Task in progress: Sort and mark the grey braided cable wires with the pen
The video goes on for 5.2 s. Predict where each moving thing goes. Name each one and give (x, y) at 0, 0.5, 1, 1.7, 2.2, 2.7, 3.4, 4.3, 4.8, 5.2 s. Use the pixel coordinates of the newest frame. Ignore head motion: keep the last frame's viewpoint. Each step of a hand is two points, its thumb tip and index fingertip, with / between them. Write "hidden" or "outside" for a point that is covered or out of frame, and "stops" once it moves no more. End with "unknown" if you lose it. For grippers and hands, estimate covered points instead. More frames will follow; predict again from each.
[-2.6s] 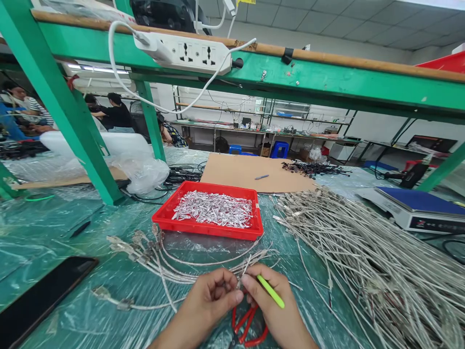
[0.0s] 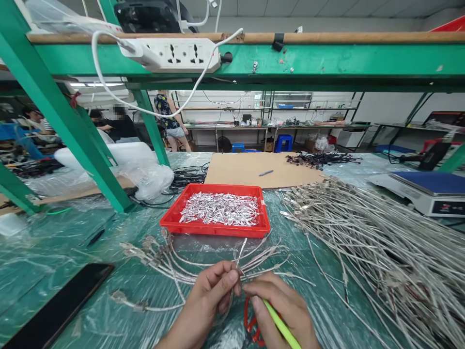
neon green pen: (281, 324) (279, 321) (280, 315) (282, 297) (290, 274) (277, 288) (283, 289) (281, 279) (262, 284) (268, 287)
grey braided cable: (237, 275) (236, 274) (238, 275) (248, 282) (249, 292) (245, 295) (250, 306) (238, 277) (245, 284) (245, 282)
left hand: (239, 269)/(240, 282) (239, 269)/(241, 276) (242, 272)/(242, 277) (253, 288)/(252, 296) (251, 292)/(255, 314) (247, 284)/(249, 308) (250, 305)/(258, 331) (243, 278)/(241, 286) (245, 289)/(244, 300) (248, 282)/(243, 291)
right hand: (256, 299)/(242, 292) (257, 297)/(241, 291) (260, 287)/(247, 279) (253, 278)/(254, 287) (265, 255)/(267, 268) (251, 286)/(248, 285) (254, 293)/(255, 301) (257, 268)/(255, 259) (253, 292)/(246, 274) (248, 280)/(249, 286)

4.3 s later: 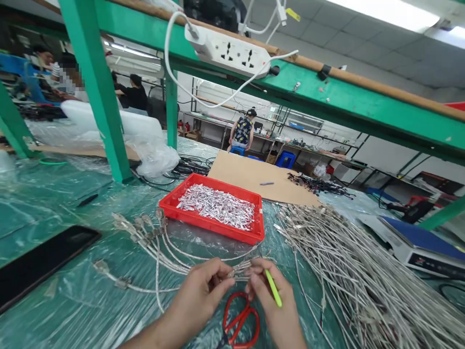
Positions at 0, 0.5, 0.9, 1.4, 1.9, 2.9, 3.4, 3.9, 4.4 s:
neon green pen: (273, 288) (255, 289) (258, 293) (254, 286) (253, 286) (248, 292) (253, 306) (255, 302) (259, 294)
grey braided cable: (231, 276) (236, 284) (236, 282) (233, 279) (229, 277) (230, 271) (226, 269) (223, 279) (227, 287)
left hand: (236, 278)/(232, 286) (235, 290)/(232, 300) (240, 284)/(234, 291) (243, 280)/(236, 289) (239, 273)/(236, 285) (239, 275)/(231, 287) (236, 267)/(228, 289) (236, 265)/(223, 281) (238, 277)/(237, 280)
right hand: (253, 272)/(250, 263) (247, 294)/(238, 275) (240, 282)/(238, 288) (240, 280)/(242, 295) (240, 279)/(240, 295) (237, 288)/(236, 265) (243, 286)/(238, 295) (243, 288)/(240, 303) (247, 281)/(242, 301)

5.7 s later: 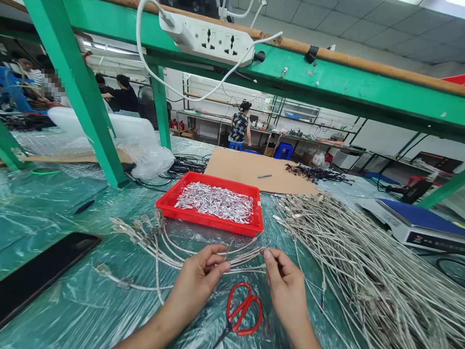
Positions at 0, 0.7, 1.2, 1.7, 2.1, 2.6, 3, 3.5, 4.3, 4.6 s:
neon green pen: hidden (268, 272) (269, 271) (263, 278) (258, 283) (271, 282) (260, 292) (273, 290) (284, 284) (297, 286)
grey braided cable: (227, 260) (239, 281) (238, 278) (236, 274) (235, 265) (228, 259) (221, 255) (236, 276) (239, 277) (239, 267)
left hand: (233, 262)/(229, 251) (241, 285)/(240, 291) (242, 276)/(244, 287) (242, 277)/(238, 277) (238, 268)/(239, 266) (234, 260)/(234, 261) (229, 255)/(228, 269) (238, 267)/(242, 294) (250, 306)/(249, 273) (242, 282)/(250, 268)
right hand: (263, 254)/(259, 257) (253, 263)/(258, 280) (254, 262)/(256, 277) (253, 263)/(252, 276) (261, 257)/(250, 257) (257, 260)/(253, 250) (243, 271)/(237, 265) (252, 263)/(251, 280) (263, 254)/(255, 271) (278, 251)/(257, 252)

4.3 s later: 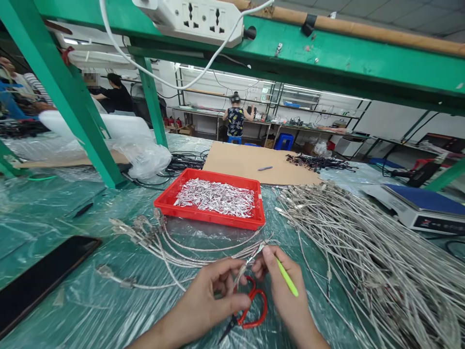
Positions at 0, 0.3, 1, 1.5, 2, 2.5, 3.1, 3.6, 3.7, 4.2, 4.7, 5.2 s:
neon green pen: (287, 277) (301, 279) (297, 289) (294, 292) (294, 288) (288, 274) (301, 289) (291, 283) (286, 282) (271, 290) (277, 276) (269, 285)
grey braided cable: (240, 272) (240, 263) (237, 265) (237, 264) (238, 265) (236, 264) (235, 260) (237, 261) (237, 262) (238, 268) stops
left hand: (253, 301)/(251, 268) (244, 277)/(252, 263) (240, 269)/(249, 281) (241, 268)/(246, 284) (242, 268)/(242, 294) (240, 269)/(245, 287) (238, 264)/(244, 280) (238, 268)/(246, 269) (239, 268)/(245, 272) (242, 270)/(241, 274) (240, 269)/(240, 272) (243, 271)/(243, 279)
right hand: (264, 248)/(257, 266) (279, 245)/(258, 246) (263, 261)/(255, 274) (261, 263)/(253, 280) (260, 261)/(252, 278) (262, 254)/(254, 266) (270, 260)/(258, 276) (265, 253)/(251, 256) (258, 256)/(249, 261) (249, 268)/(245, 275) (256, 252)/(247, 265) (245, 268)/(245, 275)

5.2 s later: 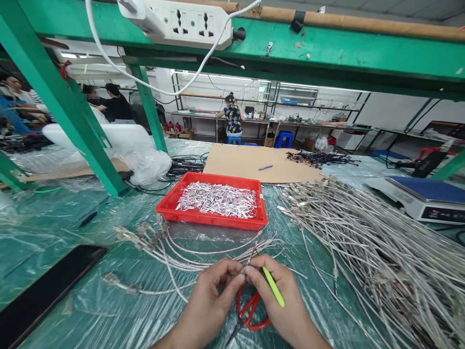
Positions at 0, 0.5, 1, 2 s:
neon green pen: (273, 286) (265, 290) (284, 268) (282, 287)
grey braided cable: (243, 270) (233, 260) (241, 266) (246, 280)
left hand: (246, 273)/(247, 281) (239, 258)/(236, 265) (245, 276)/(248, 284) (250, 288)/(246, 295)
right hand: (248, 269)/(249, 277) (251, 273)/(247, 280) (259, 258)/(255, 257) (249, 277)/(257, 289)

